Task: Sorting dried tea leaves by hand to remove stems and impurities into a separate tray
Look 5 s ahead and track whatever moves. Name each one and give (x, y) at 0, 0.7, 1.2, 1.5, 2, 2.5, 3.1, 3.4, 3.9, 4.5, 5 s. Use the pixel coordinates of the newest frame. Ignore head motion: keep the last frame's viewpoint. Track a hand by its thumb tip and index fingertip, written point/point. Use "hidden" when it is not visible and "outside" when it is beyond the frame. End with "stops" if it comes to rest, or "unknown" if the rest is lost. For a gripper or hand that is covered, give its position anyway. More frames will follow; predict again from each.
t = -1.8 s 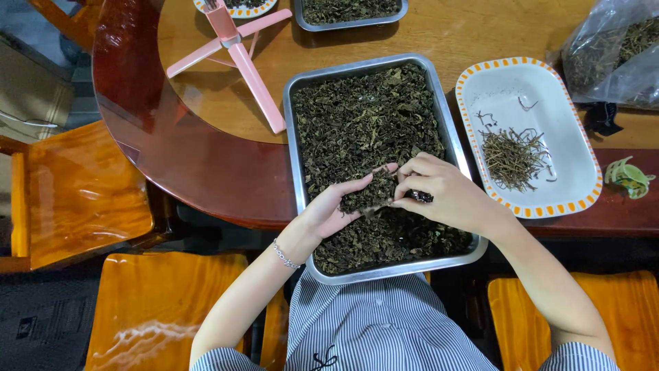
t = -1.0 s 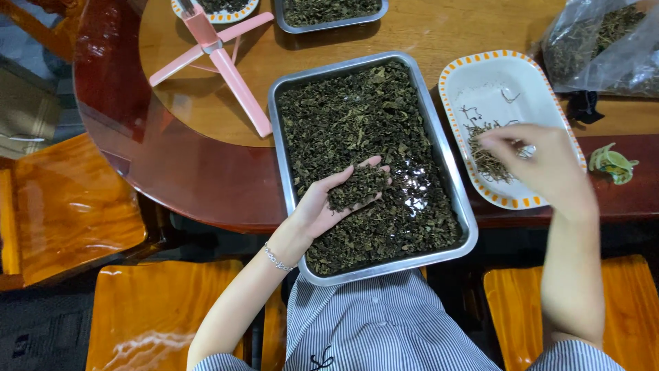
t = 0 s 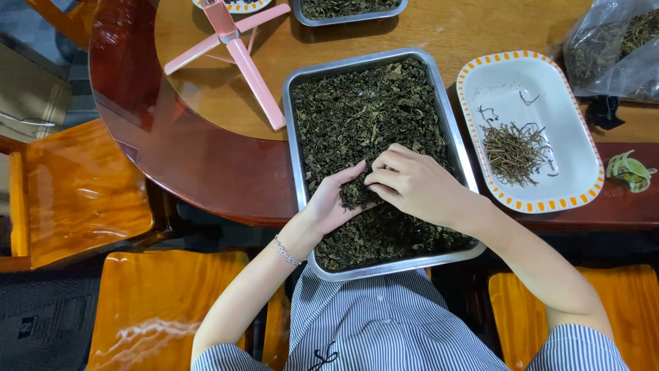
handful of dried tea leaves: (356, 193) (362, 187) (369, 186) (371, 188) stops
left hand: (359, 161)/(381, 166) (368, 158)/(388, 165) (364, 160)/(392, 159) (367, 165)/(394, 161) (383, 188)/(398, 167) (384, 189)/(399, 167) (390, 192)/(388, 173) (390, 192)/(398, 170) (382, 190)/(388, 174) (387, 189)/(392, 174) (384, 185)/(393, 173)
right hand: (373, 182)/(377, 184) (383, 189)/(386, 186) (412, 170)/(404, 162) (415, 179)/(412, 171) (439, 173)/(434, 167) (451, 161)/(446, 152) (395, 179)/(398, 175) (400, 180)/(405, 177) (396, 182)/(401, 187) (397, 175)/(393, 171) (403, 170)/(401, 169)

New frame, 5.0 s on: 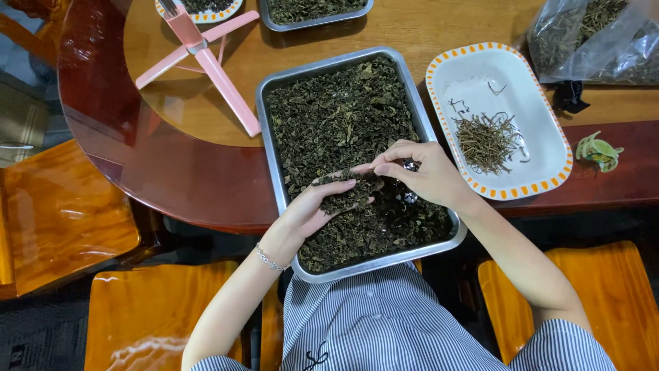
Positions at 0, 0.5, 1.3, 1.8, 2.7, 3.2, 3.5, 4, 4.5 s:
left hand: (359, 185)/(369, 172) (338, 158)/(371, 158) (325, 154)/(368, 162) (331, 155)/(371, 166) (344, 160)/(377, 160) (356, 184)/(369, 158) (355, 185)/(371, 163) (352, 186)/(367, 170) (365, 189)/(372, 166)
right hand: (375, 169)/(374, 169) (446, 138)/(444, 135) (358, 170)/(356, 171) (357, 167)/(357, 167) (416, 150)/(415, 166) (475, 129)/(464, 139) (494, 107)/(485, 105) outside (448, 128)/(442, 129)

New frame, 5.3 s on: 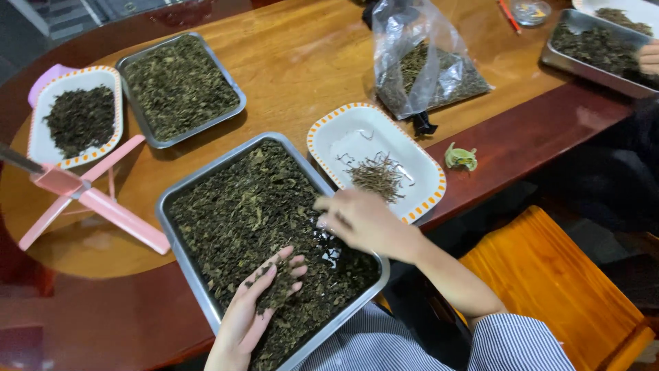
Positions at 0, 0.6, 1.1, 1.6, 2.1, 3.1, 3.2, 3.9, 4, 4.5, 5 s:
handful of dried tea leaves: hidden hidden (281, 273) (281, 259) (282, 258) (281, 246) stops
left hand: (275, 268)/(290, 249) (292, 300)/(282, 255) (293, 303)/(265, 250) (290, 285)/(264, 238) (283, 276)/(265, 238) (253, 245)/(281, 235) (256, 246)/(281, 235) (256, 252)/(265, 230) (261, 252)/(264, 230) (269, 248)/(262, 233) (262, 247)/(261, 235)
right hand: (324, 221)/(325, 212) (320, 306)/(294, 249) (293, 304)/(279, 237) (276, 283)/(272, 243) (285, 260)/(277, 249) (270, 227)/(259, 232) (270, 227)/(258, 232) (265, 228)/(258, 219) (258, 231)/(253, 220) (262, 233)/(249, 231) (266, 241)/(254, 234)

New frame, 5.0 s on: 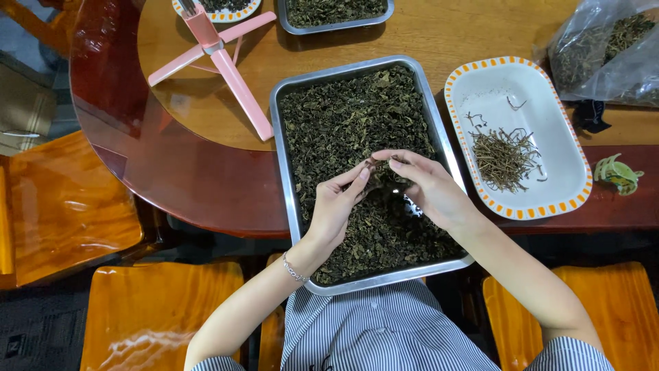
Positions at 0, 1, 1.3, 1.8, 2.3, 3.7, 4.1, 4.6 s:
handful of dried tea leaves: hidden hidden hidden hidden hidden (383, 179) (406, 170) (406, 168)
left hand: (367, 171)/(369, 158) (384, 192)/(389, 189) (379, 199)/(387, 191) (388, 204)/(392, 197) (380, 248)/(371, 178) (366, 195)/(363, 151) (380, 185)/(386, 156) (366, 162)/(378, 141)
right hand: (385, 166)/(370, 154) (384, 191)/(389, 189) (383, 194)/(391, 197) (456, 169)/(455, 177) (506, 157)/(528, 174) (392, 161)/(394, 154) (420, 145)/(402, 154) (419, 140)/(397, 145)

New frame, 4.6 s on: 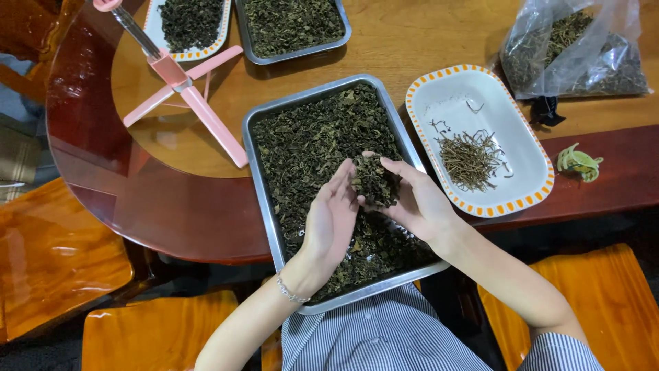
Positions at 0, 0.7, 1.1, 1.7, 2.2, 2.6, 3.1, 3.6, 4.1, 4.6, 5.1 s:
handful of dried tea leaves: (375, 182) (377, 183) (382, 188) (380, 196) (359, 195) (343, 200) (336, 196) (340, 204) (331, 192) stops
left hand: (335, 181)/(347, 160) (357, 181)/(357, 166) (362, 182)/(365, 181) (363, 190)/(360, 184) (332, 177)/(353, 161) (326, 178)/(339, 161) (323, 175)/(335, 156) (334, 175)/(348, 158) (315, 171)/(335, 152) stops
right hand: (381, 155)/(365, 161) (384, 159)/(370, 160) (384, 168)/(371, 160) (381, 174)/(366, 168) (364, 178)/(357, 169) (368, 179)/(355, 175) (383, 174)/(368, 187) (366, 186)/(353, 184) (363, 181)/(355, 161) (351, 203)/(351, 192) (349, 207)/(350, 200)

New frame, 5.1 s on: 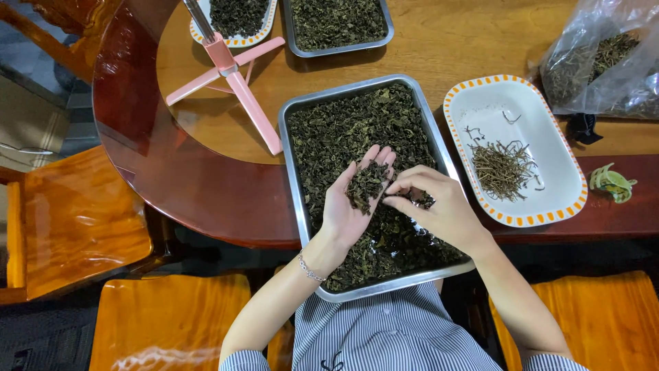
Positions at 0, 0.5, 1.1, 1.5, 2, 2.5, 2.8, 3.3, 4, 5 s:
handful of dried tea leaves: (368, 185) (367, 189) (367, 189) (367, 189) (367, 191) (370, 203) (373, 207) (370, 209) (376, 197) (376, 195)
left hand: (355, 163)/(379, 147) (353, 164)/(380, 147) (353, 166)/(380, 148) (354, 166)/(380, 149) (358, 167)/(383, 152) (371, 174)/(383, 166) (379, 179)/(391, 176) (373, 176)/(387, 179) (370, 166)/(384, 173) (368, 166)/(397, 155)
right hand: (389, 200)/(391, 192) (380, 198)/(379, 191) (379, 196)/(379, 191) (380, 194)/(380, 191) (389, 193)/(394, 184) (392, 184)/(389, 179) (391, 186)/(391, 185) (390, 181)/(395, 183) (498, 153)/(490, 146) (413, 189)/(407, 182)

